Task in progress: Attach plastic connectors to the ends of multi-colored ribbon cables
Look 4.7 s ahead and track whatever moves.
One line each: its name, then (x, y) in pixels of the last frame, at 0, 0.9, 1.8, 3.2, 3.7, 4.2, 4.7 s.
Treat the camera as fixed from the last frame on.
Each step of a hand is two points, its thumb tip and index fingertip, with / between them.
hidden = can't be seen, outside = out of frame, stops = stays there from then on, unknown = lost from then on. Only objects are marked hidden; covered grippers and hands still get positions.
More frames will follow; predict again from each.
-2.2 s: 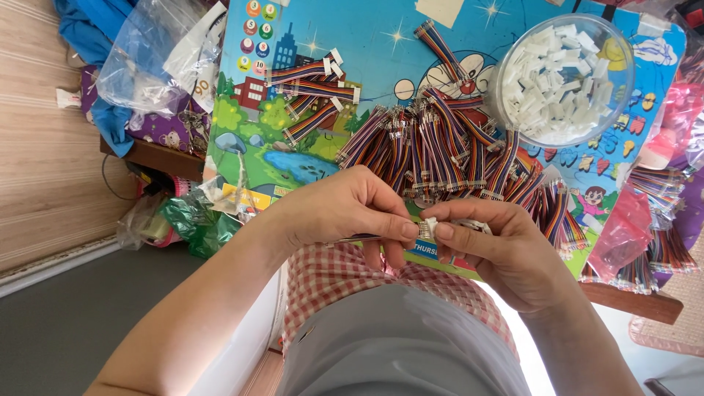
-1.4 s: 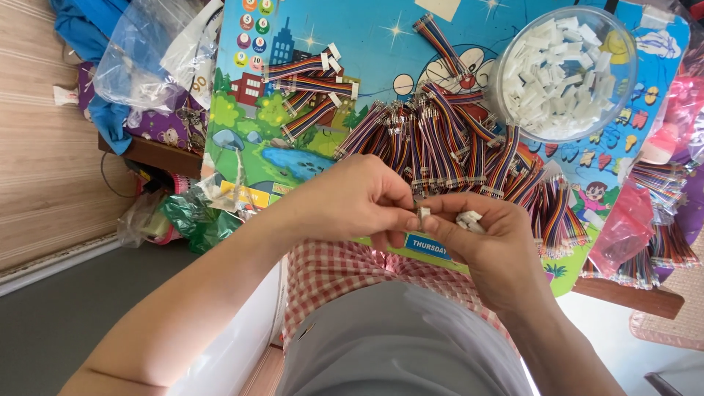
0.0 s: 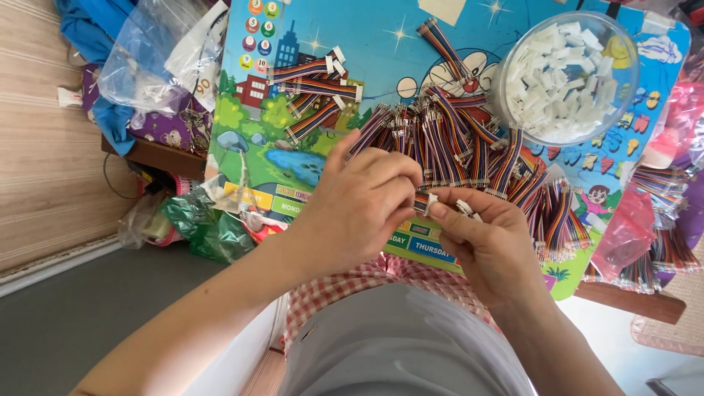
multi-colored ribbon cable: (414, 201) (334, 71) stops
multi-colored ribbon cable: hidden hidden (435, 175) (397, 217) (398, 218) (381, 237) (379, 234)
white plastic connector: (431, 202) (352, 43) stops
handful of white connectors: (468, 210) (527, 200) hidden (475, 216) (475, 225) stops
left hand: (416, 213)/(415, 201) (449, 180)/(454, 173) (434, 205)/(443, 198) (428, 203)/(437, 209) (421, 224)/(430, 234) (412, 238)/(414, 250) (415, 233)/(410, 248)
right hand: (433, 209)/(432, 195) (524, 154)/(502, 167) (423, 221)/(415, 225) (475, 199)/(431, 165) (444, 226)/(418, 208) (446, 236)/(431, 213) (443, 237)/(430, 218)

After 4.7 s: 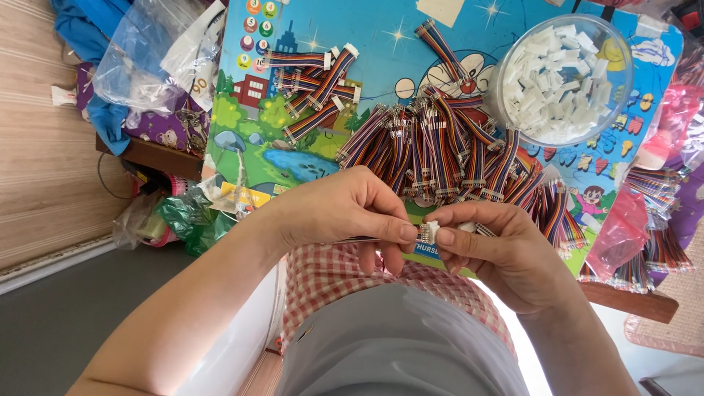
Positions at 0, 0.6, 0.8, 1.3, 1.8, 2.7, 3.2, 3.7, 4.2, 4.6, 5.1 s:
multi-colored ribbon cable: (380, 238) (382, 239) (383, 240) (386, 236) (397, 225) (396, 208) (405, 204) (334, 80) (323, 72) stops
multi-colored ribbon cable: hidden hidden hidden hidden hidden hidden hidden hidden (450, 155) (417, 168) (419, 233)
white plastic connector: (432, 231) (435, 230) (434, 232) (429, 234) (424, 227) (426, 218) (426, 206) (351, 72) stops
handful of white connectors: (473, 228) (473, 228) (473, 229) (473, 234) (467, 232) (460, 231) (459, 222) (452, 234) (471, 215) (470, 220) hidden
left hand: (415, 236)/(410, 252) (418, 238)/(412, 253) (417, 240)/(412, 256) (418, 243)/(402, 261) (418, 237)/(402, 254) (413, 221)/(393, 247) (410, 210)/(389, 222) (353, 82)/(350, 61) (436, 180)/(456, 180) (430, 188)/(436, 190) (436, 215)/(441, 218)
right hand: (443, 240)/(430, 222) (444, 240)/(432, 220) (445, 242)/(434, 223) (439, 242)/(428, 224) (424, 231)/(423, 223) (419, 226)/(416, 219) (425, 214)/(423, 206) (445, 198)/(426, 210) (462, 180)/(446, 186) (426, 212)/(425, 212) (455, 189)/(441, 192)

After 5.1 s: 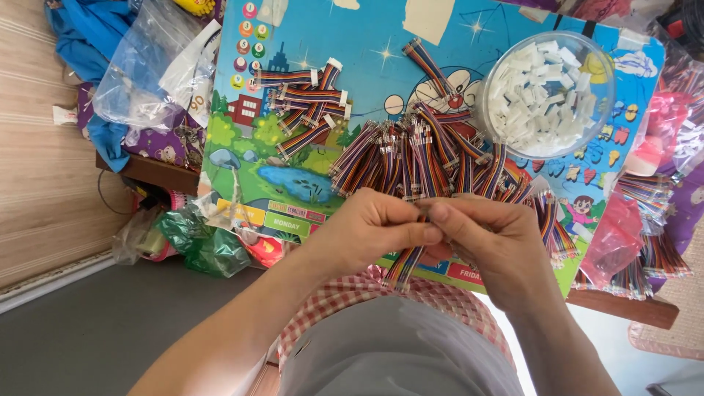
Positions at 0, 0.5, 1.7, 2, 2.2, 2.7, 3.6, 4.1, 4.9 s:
multi-colored ribbon cable: (410, 251) (406, 260) (388, 244) (384, 239) (383, 237) (382, 242) (374, 255) (385, 243) (379, 238)
white plastic connector: hidden hidden (430, 235) (422, 240) (423, 241) (421, 242) (427, 247) (422, 248) (413, 240)
handful of white connectors: hidden hidden (449, 244) (453, 247) (456, 248) (463, 253) (466, 246) (464, 248) (454, 248)
left hand: (427, 233)/(432, 235) (445, 241)/(426, 263) (417, 258)/(422, 264) (410, 254)/(417, 260) (412, 256)/(420, 261) (413, 257)/(420, 264) (410, 262)/(407, 272) (407, 262)/(414, 265) (401, 245)/(386, 268)
right hand: (444, 208)/(431, 211) (440, 213)/(423, 205) (435, 234)/(427, 218) (427, 249)/(418, 239) (423, 258)/(410, 241) (431, 254)/(424, 233) (435, 259)/(427, 240) (422, 255)/(421, 240) (414, 246)/(413, 235)

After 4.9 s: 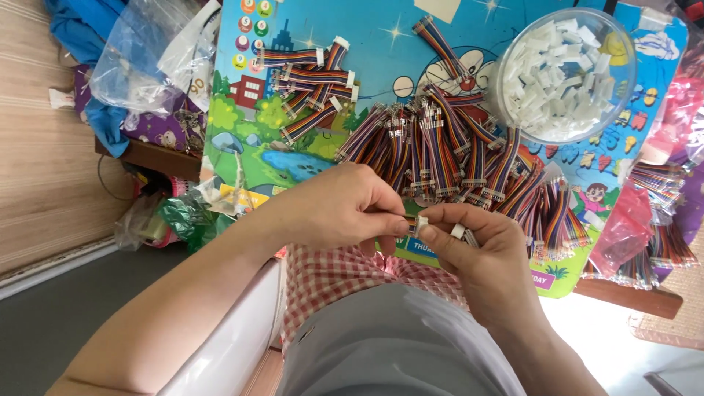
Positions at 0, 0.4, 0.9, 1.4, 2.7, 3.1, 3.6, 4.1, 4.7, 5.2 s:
multi-colored ribbon cable: (391, 221) (385, 213) (390, 208) (397, 187) (313, 68) stops
multi-colored ribbon cable: hidden hidden hidden hidden (444, 165) (443, 163) (414, 194) (406, 223) (391, 220) (396, 223)
white plastic connector: (421, 224) (415, 223) (414, 213) (423, 200) (340, 48) stops
white plastic connector: hidden hidden hidden hidden hidden hidden hidden hidden (441, 200) (438, 222)
handful of white connectors: (463, 233) (457, 233) (450, 227) (460, 215) hidden hidden hidden hidden hidden hidden
left hand: (410, 229)/(393, 253) (405, 227)/(386, 248) (401, 216)/(376, 232) (413, 198)/(411, 214) (436, 183)/(449, 184) (452, 204)/(462, 194) (434, 169)/(449, 172) (449, 209)/(446, 221) (422, 221)/(430, 231) (429, 246)/(439, 249)
right hand: (422, 231)/(420, 220) (413, 229)/(412, 217) (411, 221)/(411, 212) (424, 208)/(423, 199) (448, 205)/(448, 209) (444, 210)/(432, 204) (462, 206)/(440, 207) (460, 179)/(435, 177) (442, 217)/(436, 213) (448, 220)/(430, 215)

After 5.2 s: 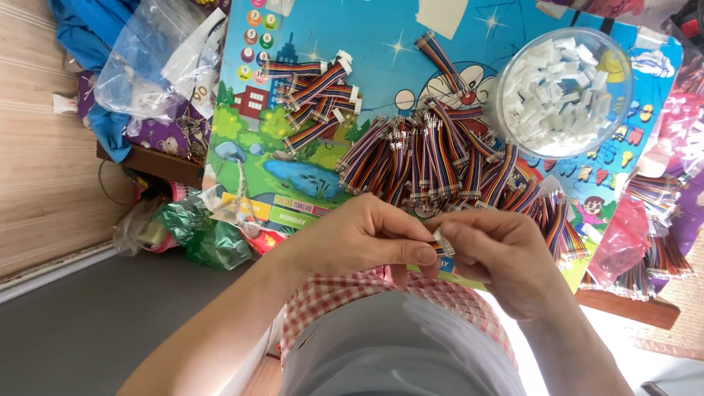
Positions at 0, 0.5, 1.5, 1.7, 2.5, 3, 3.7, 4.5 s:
multi-colored ribbon cable: (401, 241) (409, 238) (394, 261) (391, 263) (405, 238) (397, 236) (309, 82) (309, 82)
white plastic connector: (440, 236) (443, 242) (445, 248) (440, 246) (434, 236) (424, 237) (331, 59) (331, 59)
handful of white connectors: hidden (487, 248) (480, 244) (480, 245) (477, 251) (464, 251) hidden hidden
left hand: (432, 261)/(442, 264) (433, 257)/(437, 266) (427, 257)/(421, 268) (427, 256)/(415, 267) (423, 240)/(401, 264) (410, 236)/(392, 259) (409, 164)/(411, 168) (449, 225)/(460, 215)
right hand: (450, 234)/(432, 228) (442, 254)/(432, 239) (450, 253)/(436, 236) (448, 251)/(432, 232) (429, 240)/(427, 232) (414, 240)/(415, 232) (455, 193)/(460, 192) (439, 240)/(427, 238)

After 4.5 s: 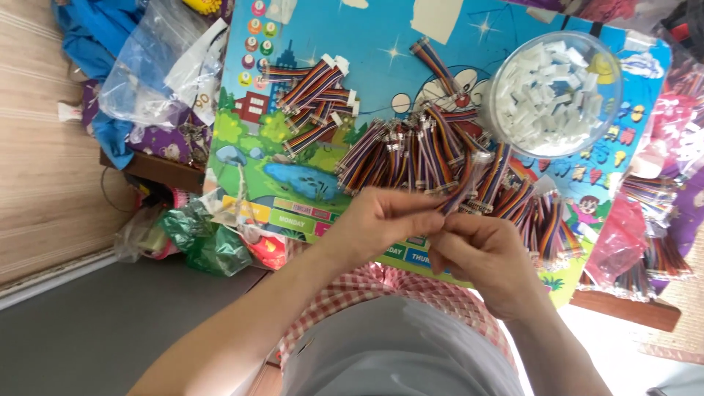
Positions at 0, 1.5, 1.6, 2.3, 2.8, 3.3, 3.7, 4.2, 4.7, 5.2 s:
multi-colored ribbon cable: (460, 191) (393, 227) (394, 229) (388, 232) (377, 253) (374, 249) (374, 248) (380, 247) (384, 240) (382, 232)
white plastic connector: hidden (446, 215) (440, 214) (430, 243) (430, 240) (430, 241) (429, 241) (427, 238) (423, 238) (421, 235)
handful of white connectors: hidden (465, 227) (463, 222) (464, 244) (471, 267) (468, 269) (467, 268) (469, 267) (463, 273) (466, 251)
left hand: (442, 222)/(452, 213) (418, 213)/(431, 217) (418, 229)/(422, 245) (416, 247)/(419, 261) (413, 255)/(409, 269) (418, 252)/(406, 269) (414, 250)/(410, 267) (416, 251)/(404, 263) (413, 250)/(401, 259) (406, 243)/(394, 263)
right hand: (433, 238)/(422, 237) (450, 222)/(436, 186) (445, 223)/(432, 195) (434, 260)/(423, 219) (438, 251)/(422, 235) (438, 254)/(424, 235) (439, 254)/(424, 234) (436, 251)/(424, 230) (428, 251)/(423, 236) (420, 244)/(422, 232)

